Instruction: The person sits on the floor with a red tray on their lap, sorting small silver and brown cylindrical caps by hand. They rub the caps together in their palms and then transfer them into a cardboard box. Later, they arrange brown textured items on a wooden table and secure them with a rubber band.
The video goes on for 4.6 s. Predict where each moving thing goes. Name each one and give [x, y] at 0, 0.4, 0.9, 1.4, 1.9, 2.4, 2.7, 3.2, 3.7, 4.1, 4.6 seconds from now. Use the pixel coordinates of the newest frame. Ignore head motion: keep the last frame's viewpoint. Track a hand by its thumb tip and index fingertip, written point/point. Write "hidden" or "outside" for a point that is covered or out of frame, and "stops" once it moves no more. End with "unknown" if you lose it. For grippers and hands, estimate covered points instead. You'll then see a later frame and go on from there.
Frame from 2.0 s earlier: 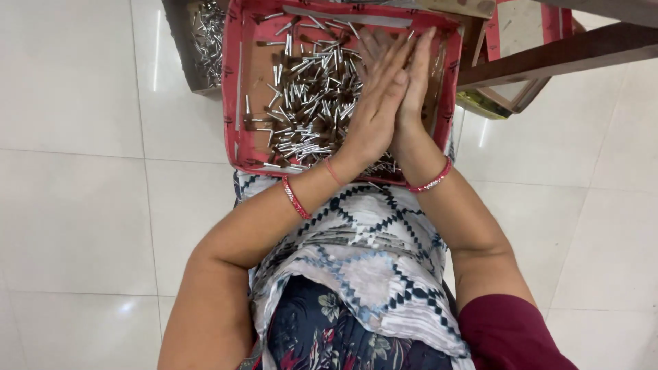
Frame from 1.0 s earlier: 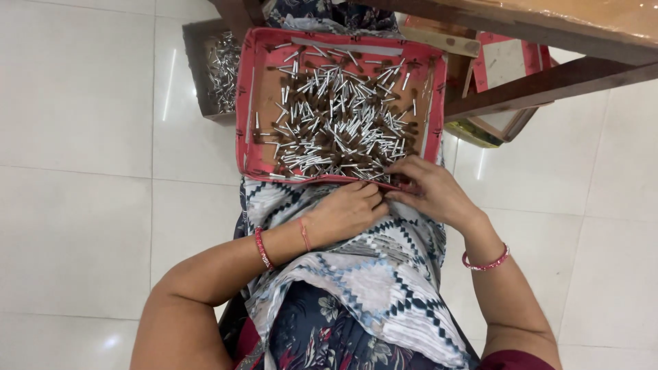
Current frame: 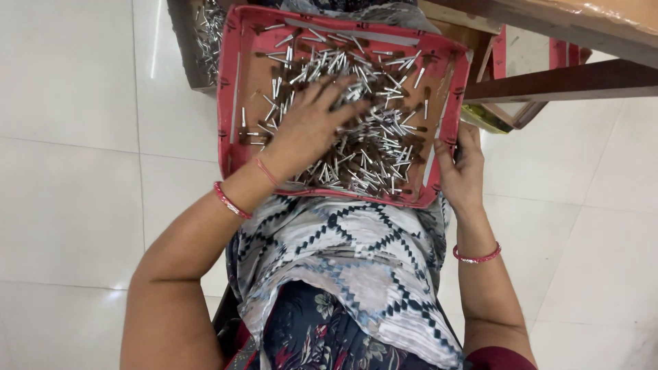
heap of small silver and brown caps: [344, 123] [343, 112] [333, 115] [333, 113] [320, 97] [318, 102] [316, 102] [318, 103] [318, 107] [302, 86] [294, 82]
left hand: [341, 132]/[364, 103] [308, 132]/[322, 88] [268, 82]/[286, 60] [299, 93]/[300, 72] [346, 112]/[360, 100] [298, 135]/[314, 115] [274, 146]/[279, 127] [234, 116]/[218, 82] [239, 122]/[228, 93] [309, 150]/[314, 135] [324, 159]/[317, 128]
right hand: [437, 140]/[441, 123] [438, 138]/[442, 122] [434, 140]/[436, 124] [436, 138]/[438, 129] [438, 140]/[440, 127] [435, 144]/[436, 130] [436, 144]/[437, 132] [440, 138]/[451, 118] [380, 137]/[366, 122] [358, 144]/[353, 134] [354, 157]/[342, 143]

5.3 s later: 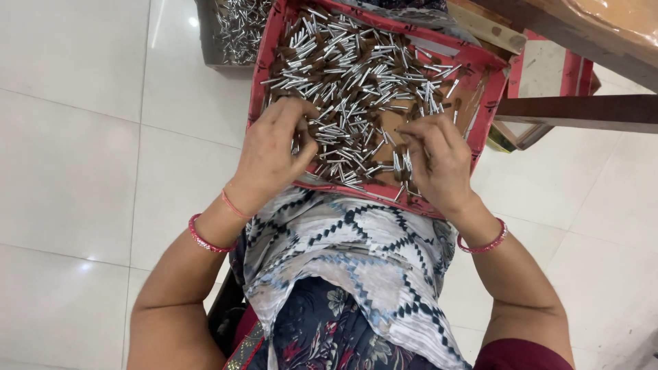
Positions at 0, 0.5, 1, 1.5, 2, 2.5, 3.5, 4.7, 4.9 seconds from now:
red cardboard tray: [374, 105] [374, 105] [374, 105] [374, 105] [374, 105] [374, 105] [365, 114] [368, 120] [368, 120]
heap of small silver and brown caps: [347, 90] [352, 93] [354, 89] [355, 89] [354, 89] [354, 84] [343, 108] [365, 114] [363, 114]
left hand: [306, 136]/[309, 113] [329, 147]/[334, 133] [348, 163]/[344, 151] [351, 164]/[347, 153] [357, 167]/[348, 134] [352, 166]/[341, 123] [260, 128]/[258, 111] [327, 140]/[348, 108] [325, 139]/[345, 109]
right hand: [406, 138]/[404, 129] [396, 164]/[400, 148] [357, 172]/[372, 153] [371, 163]/[380, 158] [369, 162]/[374, 159] [368, 164]/[371, 158] [457, 148]/[484, 121] [462, 157]/[477, 134] [461, 158]/[476, 136]

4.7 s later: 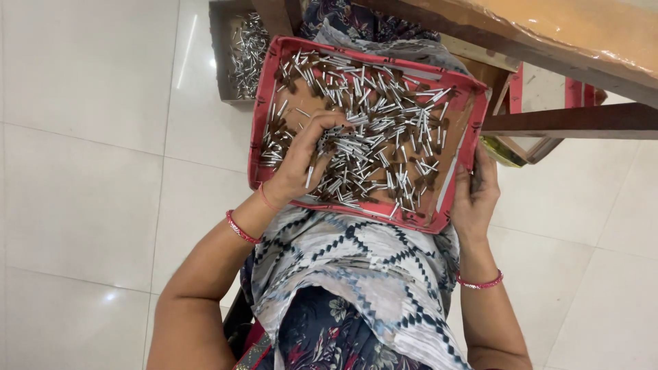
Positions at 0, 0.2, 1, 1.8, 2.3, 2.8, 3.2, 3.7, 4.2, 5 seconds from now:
red cardboard tray: [367, 134] [367, 134] [365, 133] [365, 133] [365, 133] [365, 133] [365, 133] [365, 133] [365, 133] [314, 124]
heap of small silver and brown caps: [362, 128] [361, 129] [362, 115] [359, 113] [359, 114] [359, 120] [358, 121] [362, 125] [362, 128] [314, 122]
left hand: [327, 155]/[345, 124] [325, 154]/[342, 125] [337, 150]/[352, 119] [349, 152]/[350, 121] [347, 152]/[352, 121] [337, 157]/[342, 119] [331, 157]/[341, 125] [324, 156]/[330, 144] [323, 161]/[328, 148] [216, 131]/[238, 123]
right hand: [463, 166]/[476, 143] [461, 168]/[476, 145] [370, 184]/[377, 174] [346, 160]/[362, 149] [351, 160]/[361, 149] [352, 166]/[362, 159] [364, 163]/[371, 156] [373, 169]/[381, 163] [375, 176]/[383, 168] [425, 142]/[430, 127]

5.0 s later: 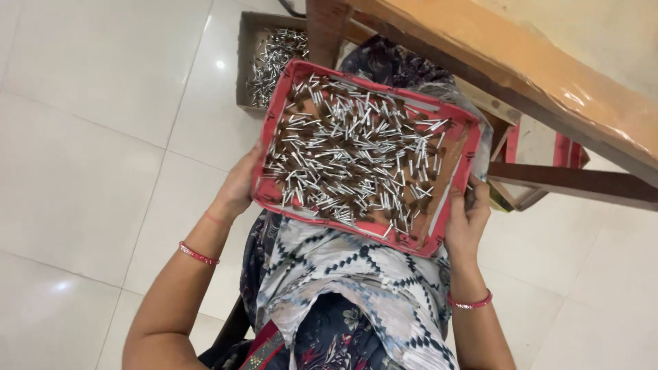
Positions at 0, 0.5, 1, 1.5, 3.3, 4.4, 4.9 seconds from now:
red cardboard tray: [365, 156] [123, 44] outside outside hidden hidden hidden
heap of small silver and brown caps: [355, 152] [123, 49] [225, 1] [225, 1] hidden hidden hidden
left hand: [263, 145]/[281, 141] [54, 88]/[78, 81] [195, 24]/[171, 6] [222, 28]/outside outside outside outside
right hand: [455, 188]/[460, 175] [327, 107]/[325, 93] [330, 80]/[329, 78] [335, 79]/[335, 74] outside outside outside

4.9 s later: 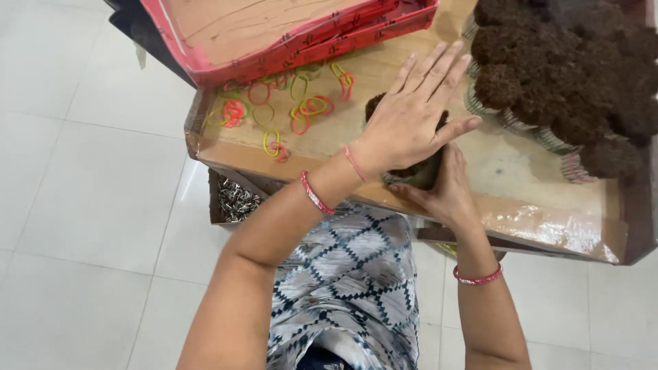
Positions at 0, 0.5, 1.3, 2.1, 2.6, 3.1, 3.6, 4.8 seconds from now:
brown bristly bundle: [377, 109] [396, 105] stops
brown bristly bundle: [413, 168] [406, 156] [406, 156] [420, 146] [439, 139] stops
pink rubber band: hidden hidden hidden [330, 102] [343, 110] [369, 191] [409, 176] [408, 111]
pile of colourful rubber bands: [280, 103] [277, 96] [299, 98] [326, 97] [312, 82] stops
left hand: [475, 124]/[464, 53] [319, 112]/[328, 103] [299, 103]/[272, 70] [320, 108]/[323, 99] [331, 106]/[334, 93] [355, 192]/[359, 176] [339, 163]/[349, 161] [356, 67]/[390, 38]
right hand: [395, 188]/[436, 131] [432, 166]/[468, 129] [431, 171]/[443, 155] [403, 162]/[448, 117] [365, 145]/[383, 113] [381, 194]/[376, 192] [478, 181]/[480, 167] [442, 119]/[466, 33]

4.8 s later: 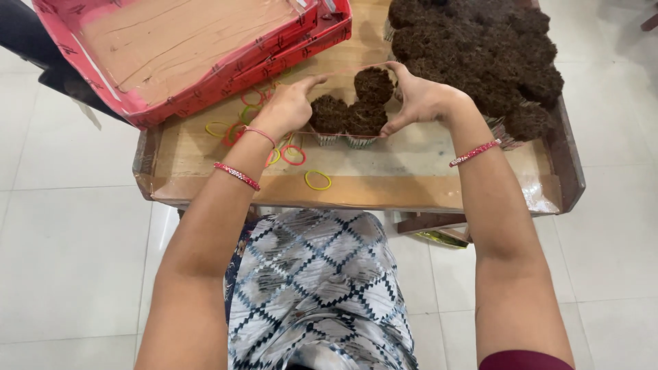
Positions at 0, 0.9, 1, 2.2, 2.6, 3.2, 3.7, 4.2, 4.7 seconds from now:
brown bristly bundle: [328, 117] [328, 117] [328, 117] [321, 116] [323, 114] [324, 97] [314, 93] [319, 100] [321, 133]
brown bristly bundle: [373, 86] [373, 86] [373, 86] [350, 104] [351, 104] [355, 98] [355, 98] [358, 103] [371, 118]
brown bristly bundle: [364, 123] [364, 123] [364, 123] [351, 140] [350, 134] [354, 142] [354, 142] [354, 142] [356, 156]
pink rubber band: [355, 134] [346, 141] [348, 144] [349, 160] [357, 154] [399, 115] [409, 103] [381, 99] [396, 118]
left hand: [299, 103]/[324, 72] [297, 101]/[321, 60] [290, 103]/[309, 66] [302, 120]/[320, 95] [300, 116]/[313, 98] [301, 116]/[307, 107] [297, 115]/[286, 107] [325, 126]/[307, 65] [319, 166]/[298, 106]
right hand: [385, 135]/[388, 58] [386, 150]/[368, 73] [388, 155]/[377, 78] [363, 168]/[371, 90] [363, 158]/[357, 104] [379, 134]/[371, 116] [394, 109]/[383, 107] [367, 126]/[363, 84] [380, 149]/[385, 110]

